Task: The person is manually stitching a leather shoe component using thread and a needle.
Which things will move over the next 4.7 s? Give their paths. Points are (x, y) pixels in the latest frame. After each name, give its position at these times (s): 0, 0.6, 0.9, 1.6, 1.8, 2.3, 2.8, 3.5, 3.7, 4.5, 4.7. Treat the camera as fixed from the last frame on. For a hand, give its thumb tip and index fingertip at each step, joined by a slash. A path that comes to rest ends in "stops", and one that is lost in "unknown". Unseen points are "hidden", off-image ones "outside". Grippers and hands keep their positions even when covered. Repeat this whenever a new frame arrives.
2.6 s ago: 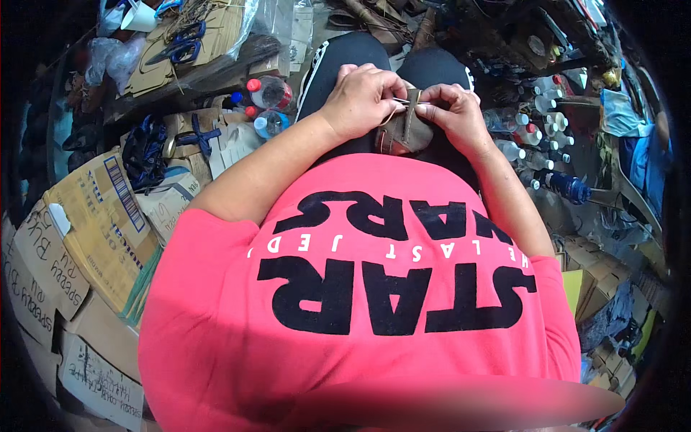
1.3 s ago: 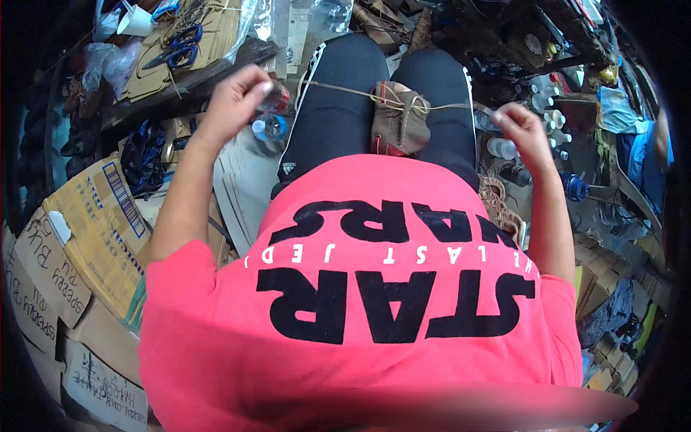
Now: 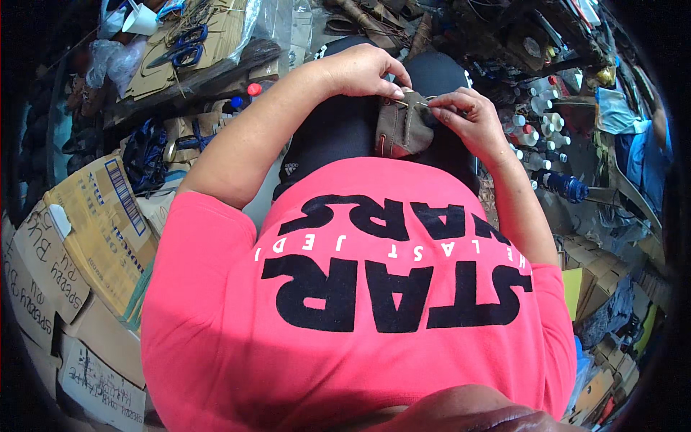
tan thread with needles: (421, 103) (411, 105) (412, 107) (404, 102) (405, 103) (412, 102) (408, 102) (412, 101) (411, 100) (403, 100) (400, 95)
left hand: (397, 97)/(402, 86) (401, 100)/(406, 87) (400, 107)/(405, 94) (380, 94)/(390, 91) (384, 99)/(390, 96) (386, 104)/(397, 103) (382, 103)/(393, 96) (389, 103)/(386, 96) (386, 102)/(386, 97) (269, 84)/(271, 85) (301, 11)/(309, 20)
right hand: (437, 113)/(434, 106) (430, 108)/(425, 100) (426, 110)/(425, 103) (432, 111)/(421, 104) (431, 110)/(420, 103) (430, 115)/(419, 105) (427, 113)/(419, 102) (425, 112)/(434, 107) (434, 110)/(438, 106) (487, 111)/(490, 116) (496, 55)/(483, 57)

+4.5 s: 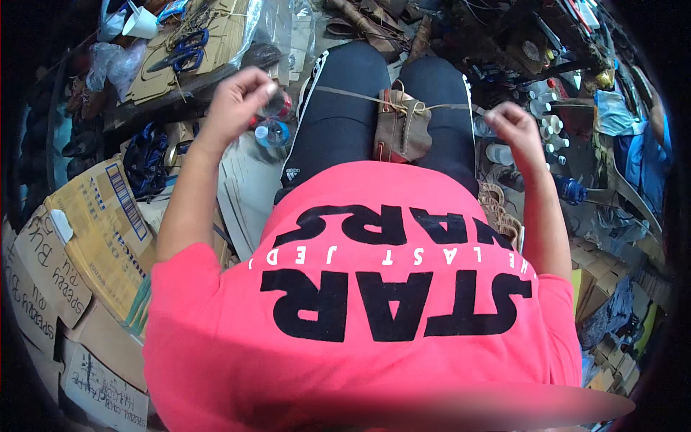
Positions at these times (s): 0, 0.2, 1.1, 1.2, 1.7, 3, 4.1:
brown leather shoe upper: (402, 129) (402, 129) (402, 129) (406, 130) (406, 141) (407, 141) (413, 144)
tan thread with needles: (405, 106) (403, 101) (414, 106) (411, 99) (407, 104) (410, 118) (424, 117)
left hand: (272, 88)/(274, 89) (307, 17)/(314, 26) (366, 86)/(383, 63) (396, 93)/(417, 74) (401, 117)/(405, 102) (401, 123)/(414, 108) (414, 120)/(423, 105)
right hand: (487, 117)/(490, 121) (496, 62)/(484, 64) (464, 118)/(460, 91) (435, 108)/(424, 81) (431, 124)/(424, 101) (440, 135)/(435, 126) (446, 127)/(442, 123)

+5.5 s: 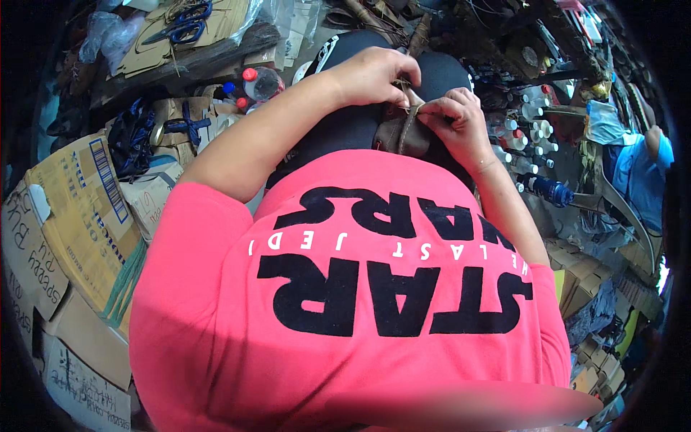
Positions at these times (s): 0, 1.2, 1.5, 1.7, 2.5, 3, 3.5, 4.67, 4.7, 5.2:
left hand: (403, 101)/(414, 83) (385, 102)/(396, 100) (383, 101)/(394, 100) (380, 100)/(392, 100) (385, 109)/(399, 104) (380, 113)/(375, 104) (383, 112)/(377, 108) (400, 109)/(396, 101) (399, 108)/(397, 101) (398, 106)/(401, 104)
right hand: (426, 119)/(423, 110) (438, 117)/(423, 112) (437, 115)/(421, 110) (435, 115)/(421, 110) (430, 118)/(422, 105) (442, 116)/(445, 109) (429, 116)/(434, 112) (419, 115)/(428, 110) (420, 115)/(429, 110) (431, 113)/(431, 111)

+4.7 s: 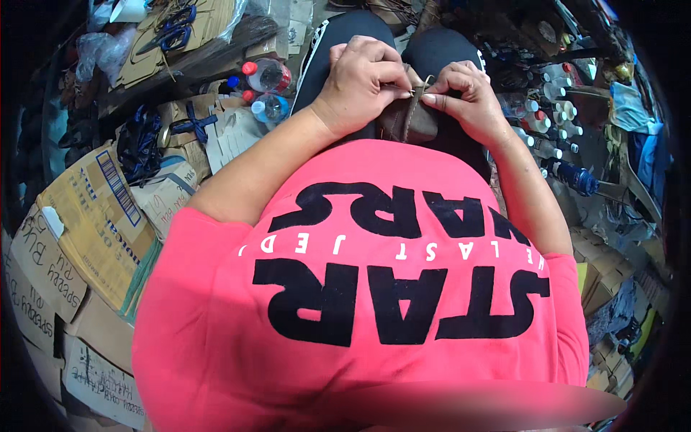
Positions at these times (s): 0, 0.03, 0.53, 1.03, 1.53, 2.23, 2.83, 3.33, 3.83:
brown leather shoe upper: (409, 114) (409, 115) (415, 119) (407, 113) (388, 125) (388, 125) (388, 125) (396, 115) (399, 113)
tan thread with needles: (419, 90) (420, 89) (418, 78) (419, 97) (408, 93) (420, 90) (445, 96) (380, 86) (418, 95)
left hand: (404, 94)/(400, 85) (404, 93)/(400, 85) (401, 90)/(405, 88) (367, 98)/(379, 99) outside (319, 77)/(295, 75) (441, 73)/(450, 53) (373, 51)/(376, 39) (389, 90)/(396, 82)
right hand: (427, 99)/(437, 93) (428, 99)/(438, 93) (439, 97)/(439, 94) (456, 107)/(450, 106) (549, 52)/(530, 51) (494, 123)/(516, 132) (481, 60)/(452, 21) (407, 99)/(407, 85) (436, 122)/(436, 115)

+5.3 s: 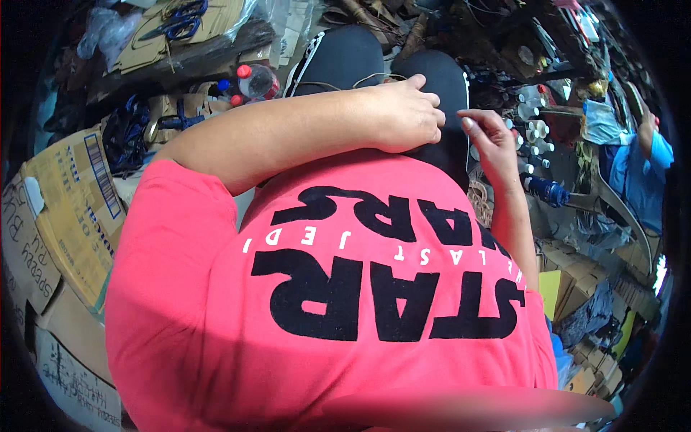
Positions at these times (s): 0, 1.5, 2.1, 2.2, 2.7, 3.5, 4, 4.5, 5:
brown leather shoe upper: hidden (384, 110) (381, 110) (380, 110) (380, 111) (381, 118) (405, 123) (390, 115) (390, 115)
tan thread with needles: (369, 78) (385, 88) (385, 82) (386, 82) (386, 82) (400, 86) (410, 105) (387, 99) (391, 102)
left hand: (418, 143)/(421, 138) (347, 103)/(358, 94) (345, 97)/(374, 96) (343, 96)/(375, 97) (337, 89)/(376, 94) (382, 102)/(387, 93) (351, 107)/(353, 90) (208, 67)/(213, 61) (188, 21)/(203, 22)
right hand: (463, 122)/(460, 115) (414, 129)/(415, 108) (411, 131)/(412, 109) (411, 131)/(411, 109) (409, 131)/(411, 109) (413, 127)/(414, 110) (451, 157)/(453, 152) (535, 146)/(532, 145) (512, 109)/(505, 107)

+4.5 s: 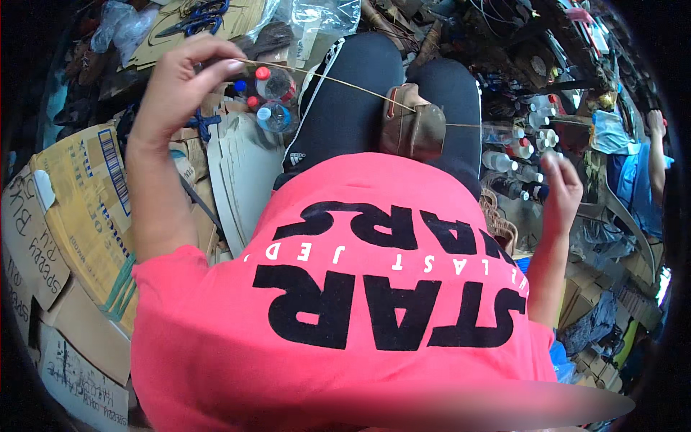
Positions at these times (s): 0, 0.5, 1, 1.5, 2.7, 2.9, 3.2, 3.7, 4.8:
brown leather shoe upper: (413, 125) (413, 125) (413, 125) (413, 129) (426, 128) (429, 130) (431, 130) (428, 124) (410, 127)
tan thread with needles: (410, 109) (417, 113) (420, 110) (418, 113) (476, 113) (484, 113) (476, 116) (471, 118) (468, 158)
left hand: (231, 67)/(236, 61) (215, 18)/(230, 20) (319, 31)/(328, 29) (390, 104)/(398, 104) (414, 121)/(427, 96) (421, 153)/(431, 100) (423, 155)/(437, 100) (417, 149)/(430, 95) (555, 125)/(541, 127)
right hand: (547, 158)/(544, 157) (528, 122)/(521, 120) (518, 141)/(511, 128) (454, 143)/(455, 132) (446, 133)/(443, 121) (453, 137)/(446, 125) (446, 142)/(440, 126) (535, 155)/(532, 151) (508, 147)/(499, 138)

